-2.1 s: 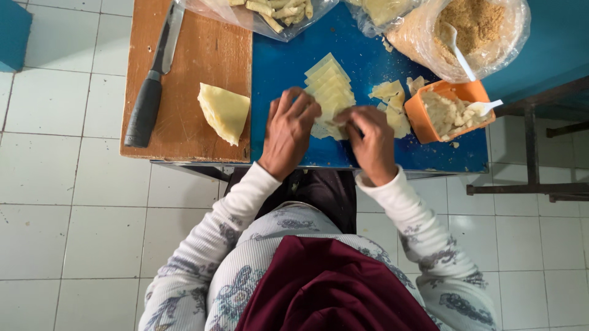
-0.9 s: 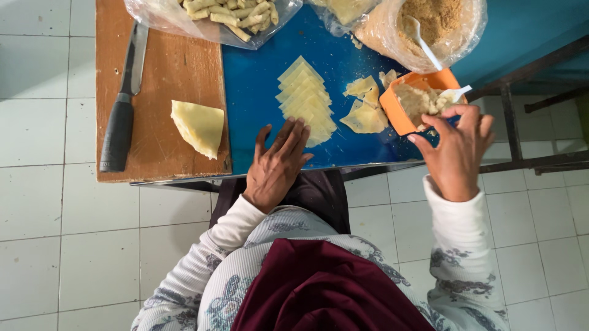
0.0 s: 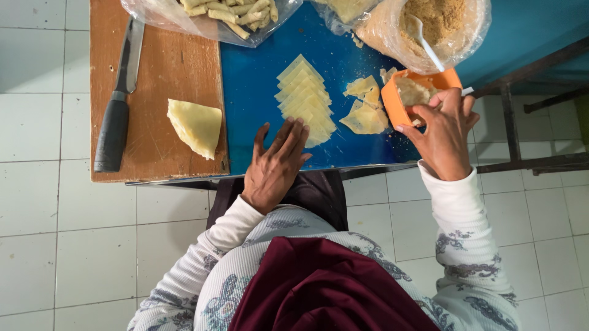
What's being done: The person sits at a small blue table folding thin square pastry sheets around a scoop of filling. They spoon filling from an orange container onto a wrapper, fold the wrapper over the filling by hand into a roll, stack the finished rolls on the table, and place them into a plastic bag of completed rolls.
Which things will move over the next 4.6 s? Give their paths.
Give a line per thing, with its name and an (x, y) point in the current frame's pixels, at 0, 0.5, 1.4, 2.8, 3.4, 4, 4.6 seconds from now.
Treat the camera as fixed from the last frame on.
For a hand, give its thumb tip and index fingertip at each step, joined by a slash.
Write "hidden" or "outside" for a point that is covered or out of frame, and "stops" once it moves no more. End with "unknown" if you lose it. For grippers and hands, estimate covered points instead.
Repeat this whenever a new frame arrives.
left hand: (308, 157)/(306, 127) (309, 156)/(306, 126) (311, 150)/(301, 118) (316, 150)/(306, 113) (317, 137)/(306, 102) (311, 122)/(301, 91) (314, 118)/(303, 99)
right hand: (396, 133)/(410, 114) (392, 135)/(409, 123) (344, 134)/(312, 112) (346, 113)/(316, 93) (351, 99)/(319, 80) (359, 82)/(322, 64) (351, 84)/(306, 68)

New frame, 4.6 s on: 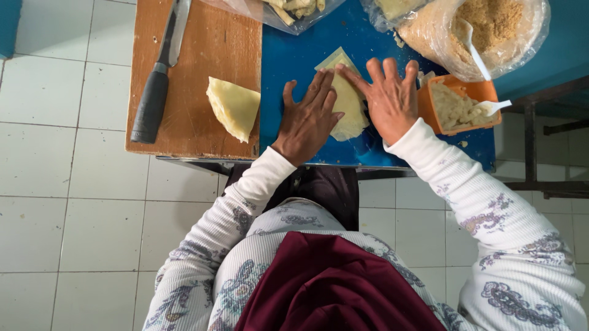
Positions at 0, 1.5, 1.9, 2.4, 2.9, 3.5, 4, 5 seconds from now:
left hand: (340, 114)/(332, 94) (337, 112)/(327, 89) (337, 111)/(328, 89) (338, 110)/(329, 90) (342, 101)/(334, 71) (338, 99)/(330, 71) (324, 118)/(324, 90) (336, 159)/(334, 122)
right hand: (381, 83)/(338, 63) (443, 174)/(440, 129) (437, 165)/(457, 119) (452, 171)/(445, 132) (360, 72)/(345, 45) (373, 73)/(334, 58) (384, 98)/(351, 77) (358, 151)/(343, 118)

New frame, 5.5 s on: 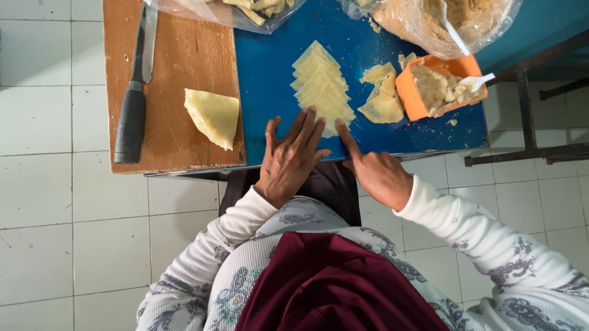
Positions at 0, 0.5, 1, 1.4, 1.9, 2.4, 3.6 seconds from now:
white plastic spoon: (452, 31) (448, 30) (455, 28) (459, 30) (460, 29) (357, 110) (444, 49)
left hand: (327, 152)/(320, 118) (331, 153)/(325, 121) (316, 136)/(309, 115) (301, 125)/(289, 121) (299, 121)/(295, 121) (299, 121)/(299, 108) (312, 125)/(312, 101)
right hand: (349, 163)/(346, 121) (470, 51)/(478, 43) (477, 46)/(474, 41) (480, 49)/(477, 42) (481, 51)/(480, 37) (387, 121)/(381, 114) (478, 87)/(473, 75)

